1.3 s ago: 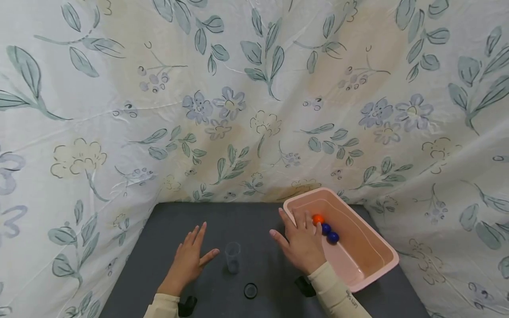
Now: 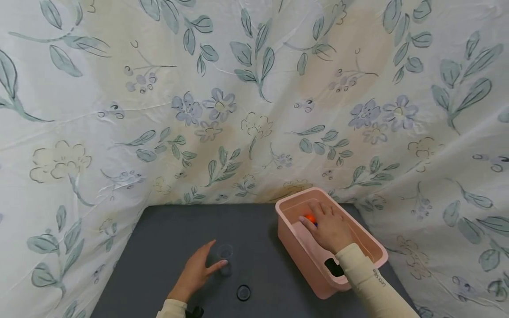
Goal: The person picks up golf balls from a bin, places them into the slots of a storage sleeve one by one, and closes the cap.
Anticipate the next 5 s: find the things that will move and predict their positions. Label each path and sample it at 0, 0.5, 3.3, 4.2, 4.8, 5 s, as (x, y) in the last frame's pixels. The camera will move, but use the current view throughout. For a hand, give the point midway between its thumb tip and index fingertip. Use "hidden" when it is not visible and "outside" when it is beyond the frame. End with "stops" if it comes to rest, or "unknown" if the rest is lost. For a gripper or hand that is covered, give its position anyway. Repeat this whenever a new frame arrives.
clear plastic sleeve: (225, 259) (223, 260) (214, 251) stops
blue golf ball: (325, 239) (325, 239) hidden (307, 215) (278, 210) (268, 213)

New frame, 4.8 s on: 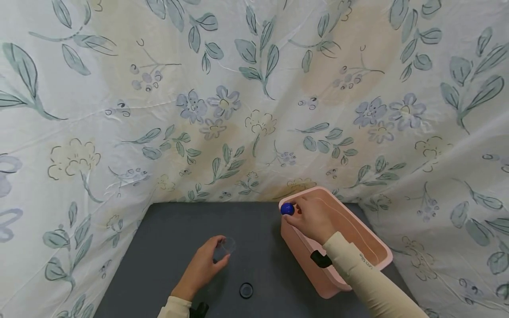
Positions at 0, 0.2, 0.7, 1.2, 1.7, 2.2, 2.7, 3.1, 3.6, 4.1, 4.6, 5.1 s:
blue golf ball: (287, 209) (277, 213) (257, 221) (239, 236) (230, 243) (221, 256) (218, 258) stops
right hand: (288, 212) (279, 215) (258, 224) (240, 238) (231, 246) (238, 237) (276, 206) (304, 200) (311, 212) (311, 225) (310, 235) (318, 234)

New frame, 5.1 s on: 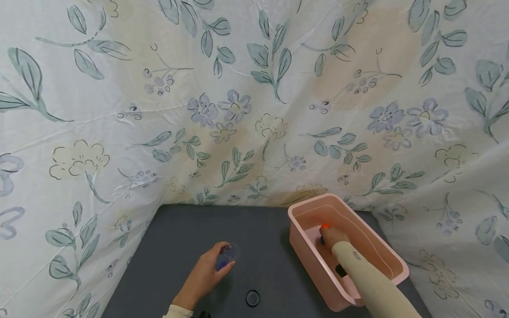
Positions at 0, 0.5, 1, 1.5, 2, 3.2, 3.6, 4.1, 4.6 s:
blue golf ball: (322, 239) (323, 235) (324, 231) (316, 218) (301, 209) (256, 229) (245, 238) (235, 250) (234, 257)
right hand: (328, 242) (332, 240) (327, 234) (316, 219) (299, 210) (257, 227) (247, 237) (237, 248) (235, 255)

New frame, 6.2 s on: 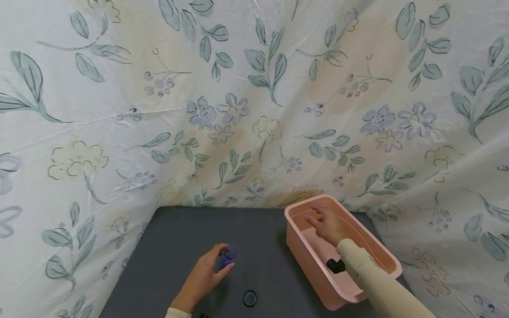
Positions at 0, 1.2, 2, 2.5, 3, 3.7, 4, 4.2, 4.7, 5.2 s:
orange golf ball: (321, 227) (321, 227) (315, 219) (311, 216) (297, 208) (268, 226) (254, 235) (246, 242) (236, 252) (231, 257)

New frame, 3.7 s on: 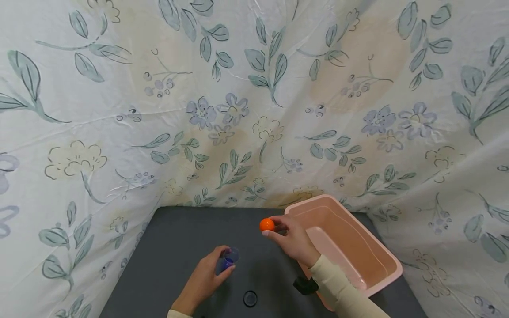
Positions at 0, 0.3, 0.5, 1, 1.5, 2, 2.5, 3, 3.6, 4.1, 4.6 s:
clear plastic sleeve: (227, 260) (227, 260) (226, 261) (225, 261) (224, 263) (224, 265) (225, 270) (222, 273) stops
black round cap: (250, 299) (250, 299) (250, 299) (250, 299) (250, 299) (250, 299) (250, 299) (250, 299) (250, 299) (251, 294) (247, 276)
orange golf ball: (267, 226) (254, 236) (245, 242) (235, 252) (230, 257) (227, 258) (226, 261) (223, 264) stops
left hand: (234, 259) (235, 260) (234, 260) (234, 259) (233, 260) (231, 260) (229, 263) (226, 266) (219, 273) (219, 272) (221, 266)
right hand: (266, 228) (253, 238) (244, 245) (234, 254) (235, 255) (241, 250) (246, 261) (246, 278) (246, 290) (249, 299) (244, 279)

